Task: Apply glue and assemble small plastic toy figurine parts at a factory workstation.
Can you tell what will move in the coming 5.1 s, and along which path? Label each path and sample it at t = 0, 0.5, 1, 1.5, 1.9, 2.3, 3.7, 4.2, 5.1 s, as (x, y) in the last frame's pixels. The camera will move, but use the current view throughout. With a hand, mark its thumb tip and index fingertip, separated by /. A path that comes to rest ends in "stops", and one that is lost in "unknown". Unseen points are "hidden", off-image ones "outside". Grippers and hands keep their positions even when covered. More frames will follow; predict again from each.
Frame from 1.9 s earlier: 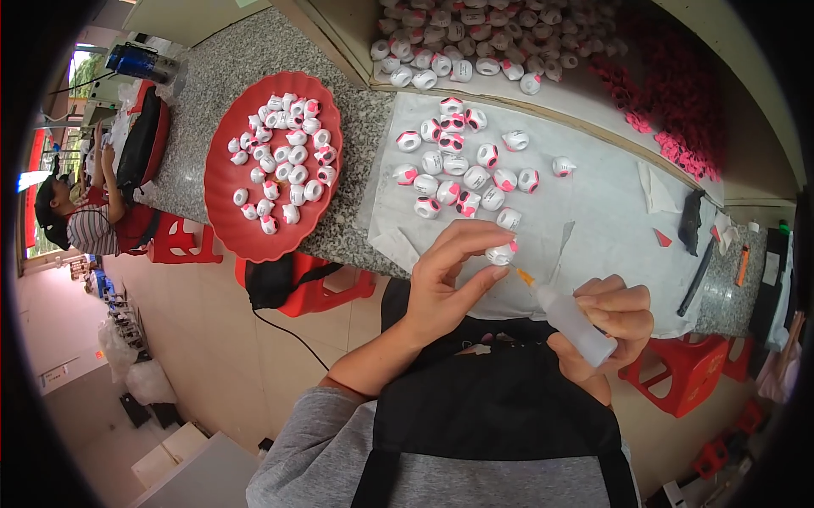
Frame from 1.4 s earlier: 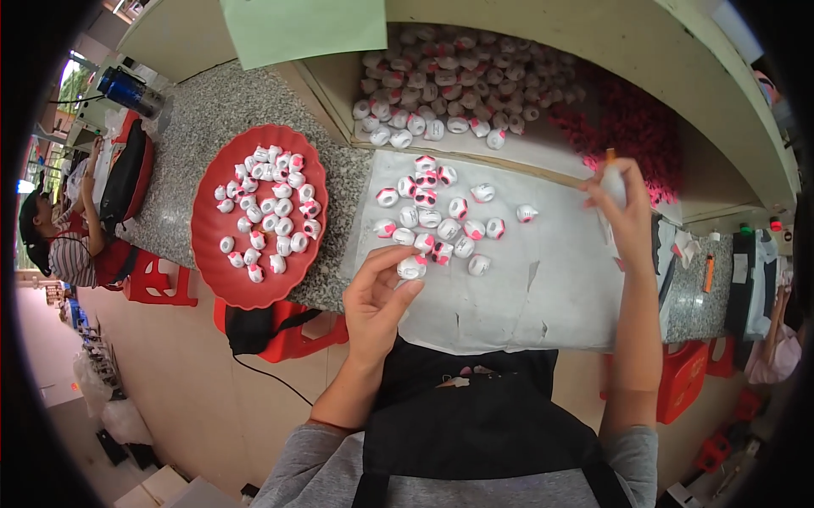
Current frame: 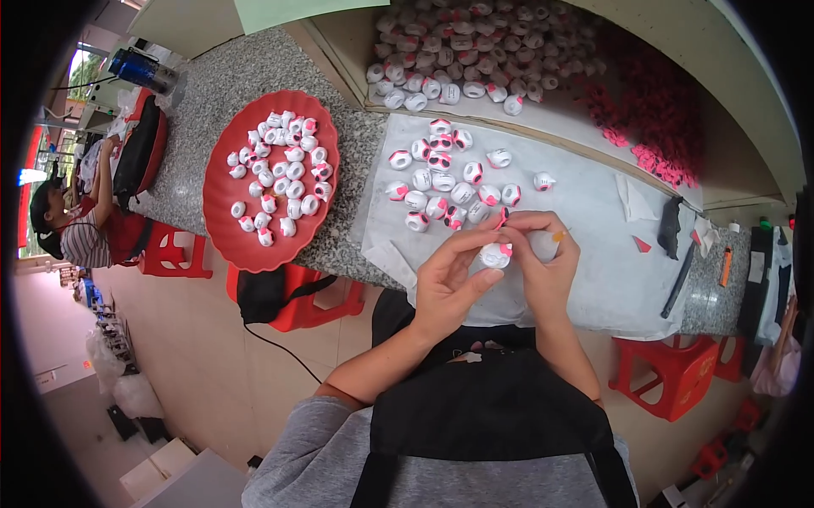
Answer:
translucent glue bottle with orange nozzle: (544, 244) (586, 267) (563, 264) (547, 281) (547, 278) (547, 281) (538, 285) (548, 297) (614, 286)
white toy head with pink bow: (496, 255) (490, 253) (501, 259) (493, 264) (500, 276) (500, 280) (497, 269) (495, 288) (243, 197)
pink toy sunglasses: (502, 218) (533, 266) (502, 267) (501, 269) (504, 283) (503, 287) (497, 277) hidden hidden
left hand: (497, 277)/(495, 236) (489, 272)/(483, 235) (492, 272)/(498, 247) (486, 282)/(490, 245) (489, 292)/(501, 265) (488, 293)/(499, 265) (481, 281)/(490, 253) (490, 302)/(495, 277) (542, 80)/(536, 73)
right hand: (509, 233)/(515, 223) (542, 265)/(551, 260) (517, 269)/(525, 262) (505, 289)/(520, 252) (501, 291)/(506, 261) (501, 292)/(509, 265) (495, 284)/(504, 254) (499, 303)/(507, 274) (588, 280)/(591, 257)

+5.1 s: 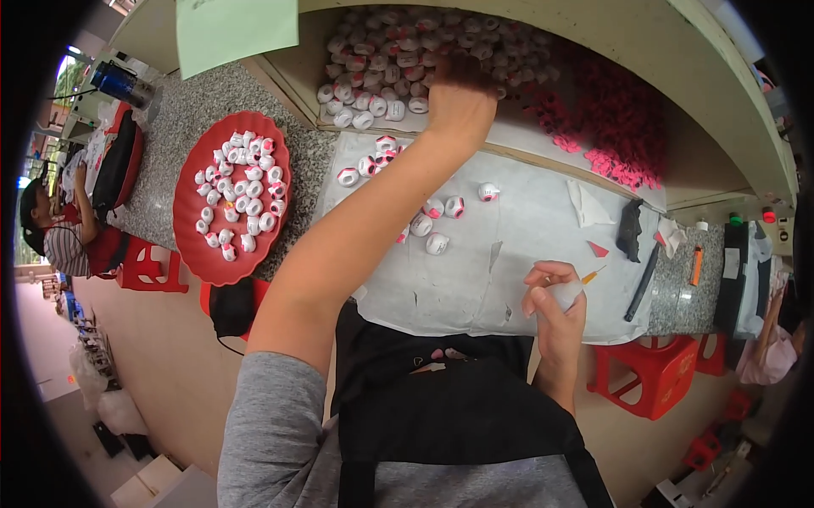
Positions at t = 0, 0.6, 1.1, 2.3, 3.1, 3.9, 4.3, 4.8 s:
translucent glue bottle with orange nozzle: (566, 292) (541, 279) (529, 335) (514, 341) (504, 343) (568, 114) (557, 111) (501, 271)
white toy head with pink bow: hidden (446, 241) (439, 264) (444, 271) (445, 274) (376, 234) (374, 233) (431, 260)
left hand: (491, 90)/(485, 84) (449, 259)/(454, 223) (437, 285)/(434, 241) (441, 292)/(440, 248) (446, 298)/(450, 259) (383, 255)/(369, 209) (382, 256)/(369, 212) (430, 279)/(426, 243)
right hand: (538, 287)/(541, 264) (539, 297)/(542, 263) (504, 363)/(555, 322) (486, 357)/(538, 335) (478, 361)/(527, 337) (553, 116)/(560, 103) (536, 116)/(535, 107) (454, 276)/(460, 266)

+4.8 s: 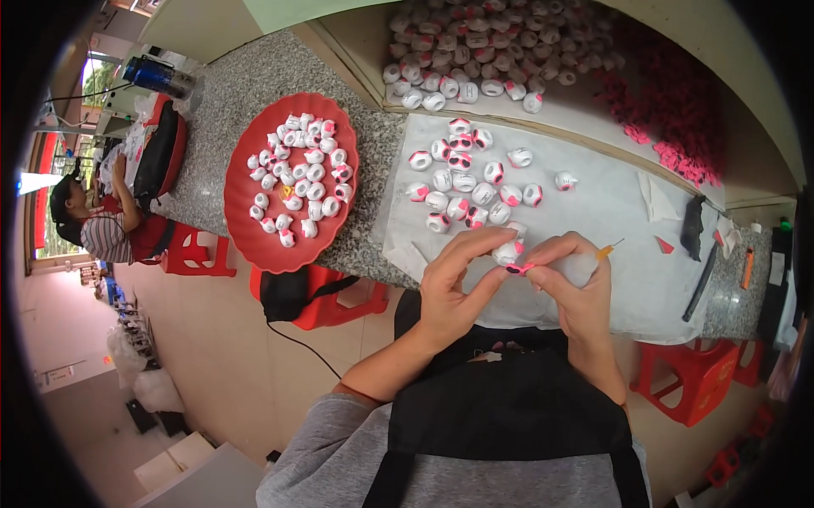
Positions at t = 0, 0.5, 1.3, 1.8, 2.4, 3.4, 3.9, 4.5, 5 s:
translucent glue bottle with orange nozzle: (579, 267) (570, 277) (557, 284) (558, 279) (554, 273) (671, 229) (668, 219) (661, 212) (655, 215)
white toy head with pink bow: (507, 253) (513, 261) (514, 280) (514, 276) (508, 265) (239, 214) hidden hidden hidden
pink toy sunglasses: (519, 269) (512, 271) (516, 288) (517, 286) (510, 274) hidden hidden hidden hidden
red scalloped plate: (291, 180) (291, 180) (291, 180) (291, 180) (291, 180) (291, 180) (291, 180) (299, 178) (273, 319)
left hand: (504, 272)/(504, 235) (510, 282)/(511, 248) (500, 294)/(510, 268) (503, 291)/(513, 266) unknown
right hand: (532, 270)/(537, 260) (526, 276)/(539, 268) (512, 294)/(513, 260) (512, 292)/(516, 258) (514, 281)/(508, 247) (650, 231)/(658, 207) (656, 216)/(661, 196) (644, 220)/(657, 197) (619, 222)/(627, 191)

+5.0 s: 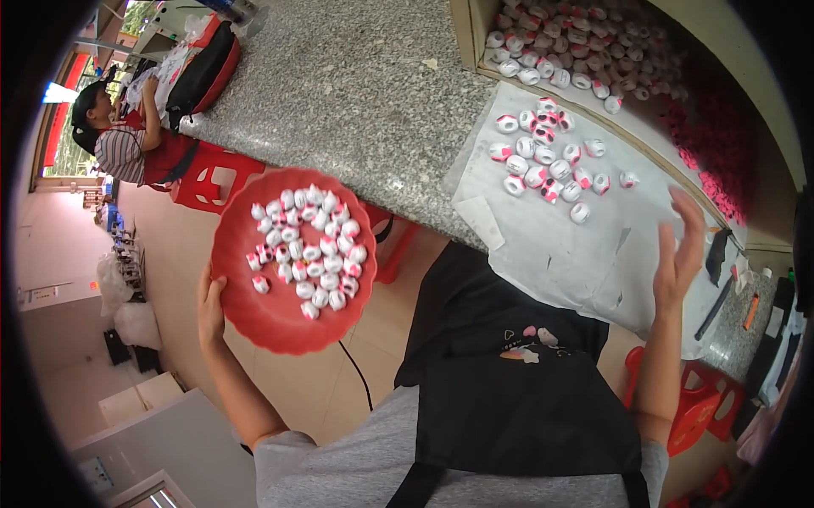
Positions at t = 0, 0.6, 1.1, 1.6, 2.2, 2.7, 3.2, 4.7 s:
red scalloped plate: (294, 260) (407, 274) (428, 275) (449, 277) (429, 273) (271, 262) (363, 110) (405, 83)
bunch of white and pink toy heads: (546, 157) (546, 157) (528, 159) (464, 252) (451, 264) (275, 268) (364, 116) (414, 82)
left hand: (223, 277)/(220, 254) (336, 290)/(331, 264) (353, 270)/(352, 242) (374, 261)/(373, 232) (356, 280)/(355, 251) (220, 308)/(214, 281) (291, 155)/(289, 132) (586, 106)/(587, 85)
right hand: (669, 224)/(679, 198) (571, 119)/(552, 103) (512, 172)/(494, 139) (470, 287)/(441, 259) (406, 331)/(390, 309) (609, 275)/(602, 268) (639, 291)/(633, 283) (669, 245)/(686, 230)

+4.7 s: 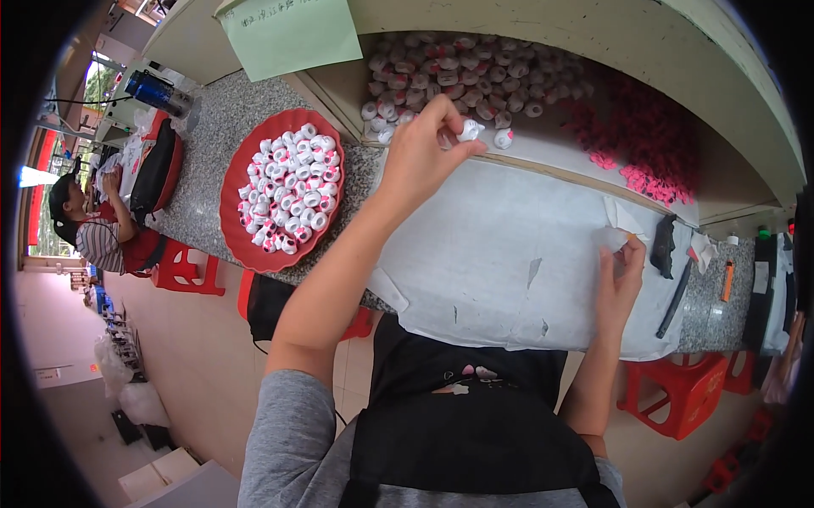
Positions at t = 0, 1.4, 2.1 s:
translucent glue bottle with orange nozzle: (613, 240) (533, 335) (532, 346)
white toy head with pink bow: (468, 131) (476, 275) (475, 277)
left hand: (470, 147)/(466, 126) (475, 294)/(471, 256) (473, 298)/(470, 260)
right hand: (604, 256)/(621, 235) (512, 362)/(567, 336) (505, 363)/(555, 350)

